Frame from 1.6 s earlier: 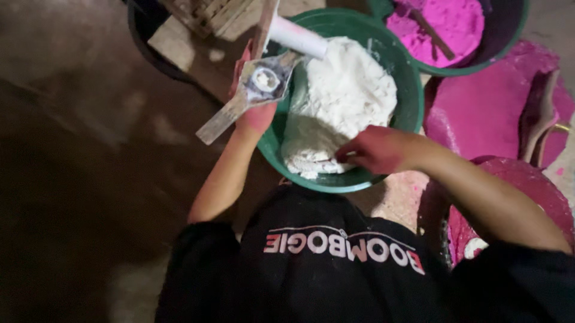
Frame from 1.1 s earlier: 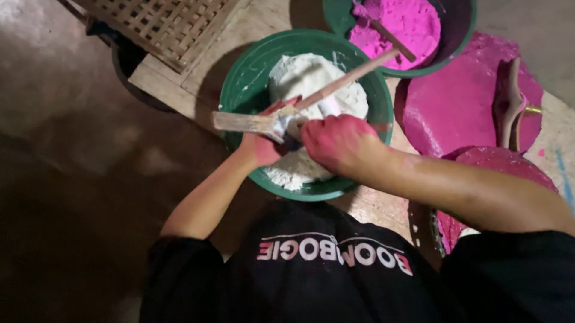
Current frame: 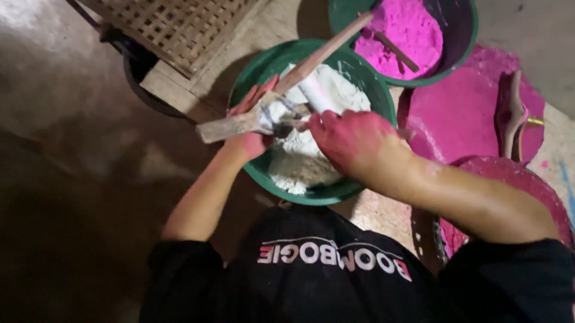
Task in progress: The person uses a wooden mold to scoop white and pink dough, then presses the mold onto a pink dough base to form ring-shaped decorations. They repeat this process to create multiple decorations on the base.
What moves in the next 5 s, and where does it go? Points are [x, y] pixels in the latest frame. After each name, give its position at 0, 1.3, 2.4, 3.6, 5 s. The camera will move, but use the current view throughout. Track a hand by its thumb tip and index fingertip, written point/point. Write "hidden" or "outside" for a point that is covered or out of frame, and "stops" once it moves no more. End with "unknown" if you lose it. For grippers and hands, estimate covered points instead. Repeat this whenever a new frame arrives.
wooden dough press with brass nozzle and white dough residue: [274, 112] [448, 191] [573, 283] outside [563, 202]
wooden spatula with white dough: [346, 128] hidden [295, 151] stops
thin white ring mold: hidden [548, 213] [548, 213] [500, 209] hidden
round woven tray with pink mat and white dough rings: [503, 215] [503, 215] [501, 224] [536, 224] [536, 224]
left hand: [285, 120]/[278, 80] [407, 212]/[436, 197] [475, 151]/[475, 146] [487, 219]/[519, 179] [529, 138]/[535, 145]
right hand: [334, 141]/[315, 115] outside [524, 320]/[546, 299] [531, 322]/[548, 313] outside/[571, 253]

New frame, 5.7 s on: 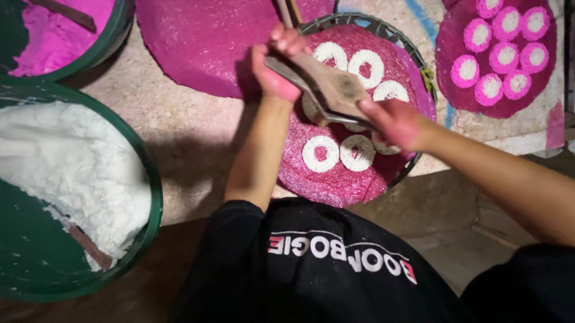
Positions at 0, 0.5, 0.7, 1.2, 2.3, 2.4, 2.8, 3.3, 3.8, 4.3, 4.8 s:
wooden dough press with brass nozzle and white dough residue: [330, 90] [470, 106] [474, 114] [453, 115] [288, 109] [291, 102] [272, 104] [374, 86] [451, 131] [449, 134] outside
thin white ring mold: hidden [318, 107] [313, 103] [288, 124] hidden hidden hidden [284, 119] [278, 80] [270, 75] [258, 91]
left hand: [264, 39]/[274, 39] [329, 130]/[314, 77] [325, 132]/[299, 76] [296, 150]/[278, 99] [199, 77]/[222, 88] [198, 70]/[222, 83] [179, 62]/[206, 79] [283, 138]/[265, 86] [287, 115]/[267, 48] [300, 114]/[274, 24] outside/[344, 312]
right hand: [368, 102]/[378, 132] [510, 145]/[447, 134] [518, 154]/[458, 154] [485, 154]/[431, 154] [313, 110]/[335, 124] [316, 107]/[332, 114] [303, 112]/[313, 121] [418, 112]/[405, 139] [470, 167]/[421, 166] [445, 174]/[424, 178] outside/[379, 286]

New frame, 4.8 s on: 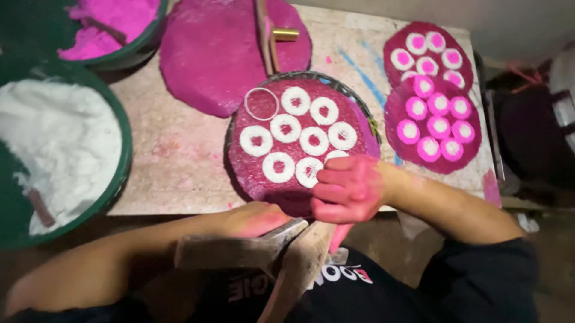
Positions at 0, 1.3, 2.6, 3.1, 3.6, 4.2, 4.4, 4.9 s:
wooden dough press with brass nozzle and white dough residue: [287, 251] outside outside outside outside outside outside outside
wooden spatula with white dough: [39, 205] [116, 227] [82, 211] [57, 174] [2, 190] outside outside outside
left hand: [286, 258]/[299, 245] outside outside outside outside outside outside outside
right hand: [326, 257]/[324, 206] [69, 224]/[75, 218] [62, 228]/[57, 230] [11, 190]/[11, 180] outside outside outside outside

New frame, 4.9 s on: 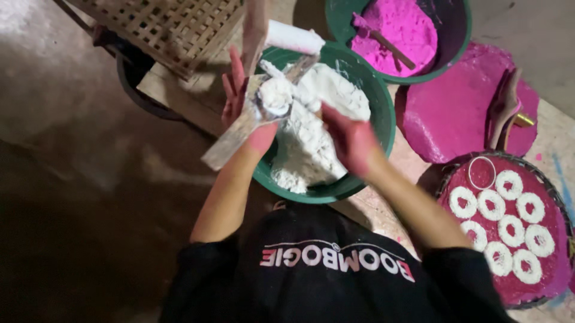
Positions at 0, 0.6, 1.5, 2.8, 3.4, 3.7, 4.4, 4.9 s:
wooden dough press with brass nozzle and white dough residue: [271, 97] [314, 117] outside outside outside outside outside [573, 175]
wooden spatula with white dough: [310, 103] [322, 163] stops
thin white ring mold: [482, 172] [482, 172] [482, 172] [499, 196] [526, 194] stops
round woven tray with pink mat and white dough rings: [505, 229] [505, 229] [505, 229] [570, 224] [538, 221] stops
left hand: [281, 97]/[257, 60] [302, 154]/[307, 151] [529, 298]/[531, 286] [475, 214]/[491, 169] [565, 150]/outside [554, 150]/[572, 149] [507, 130]/[520, 136] [502, 112]/[511, 122]
right hand: [326, 128]/[318, 102] [357, 139]/[349, 99] outside outside/[573, 274] outside/[509, 263] outside/[542, 255] [569, 213]/[549, 240] [552, 203]/[527, 223]

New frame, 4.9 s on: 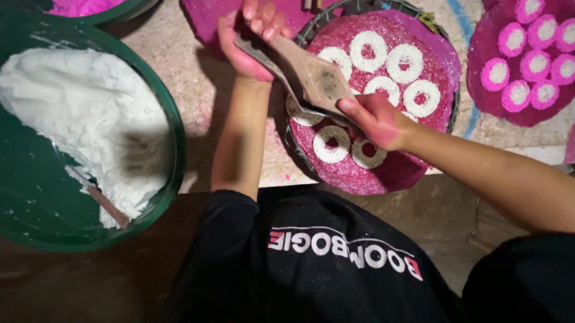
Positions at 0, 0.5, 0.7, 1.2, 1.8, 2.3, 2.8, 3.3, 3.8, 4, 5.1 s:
wooden dough press with brass nozzle and white dough residue: [312, 83] [401, 67] [434, 86] outside [232, 0] stops
wooden dough press with brass nozzle and pink dough residue: [312, 5] [312, 5] [312, 5] outside outside [195, 39] outside outside outside outside outside
thin white ring mold: [315, 107] [315, 107] [310, 100] [253, 128] [229, 162] stops
left hand: [231, 15]/[249, 22] [315, 50]/[319, 24] [313, 125]/[303, 61] [263, 152]/[233, 93] [245, 177]/[219, 138] [223, 150]/[157, 106] [376, 303]/[381, 284] [322, 298]/[332, 257] [87, 224]/[115, 187] [57, 181]/[66, 168] outside
right hand: [344, 101]/[347, 126] [440, 98]/[423, 117] [472, 129]/[428, 128] [335, 70]/[339, 50] outside [308, 90]/[293, 51] outside/[429, 283] outside/[443, 313] [52, 82]/outside outside [8, 47]/outside

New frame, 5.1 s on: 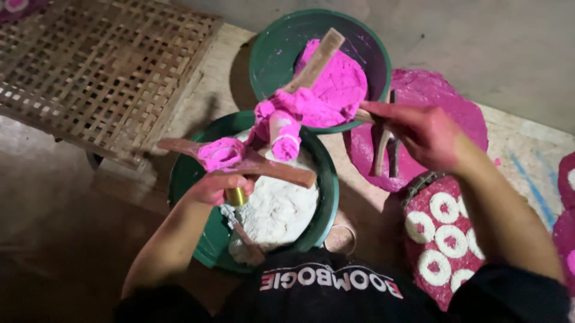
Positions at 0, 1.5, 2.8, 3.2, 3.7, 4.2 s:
wooden dough press with brass nozzle and pink dough residue: [238, 153] [279, 112] [262, 111] [278, 119] [267, 102] [291, 145]
wooden spatula with pink dough: [361, 115] hidden [303, 148] [319, 143] [325, 142] [372, 150]
left hand: [239, 180]/[255, 176] [299, 139]/[298, 137] [268, 115]/[241, 84] [281, 113]/[255, 80] [284, 117]/[282, 106] [299, 141]/[304, 117]
right hand: [392, 131]/[367, 105] [341, 134]/[338, 119] [315, 163]/[309, 136] [327, 160]/[319, 139] [333, 157]/[329, 135] [338, 160]/[325, 146]

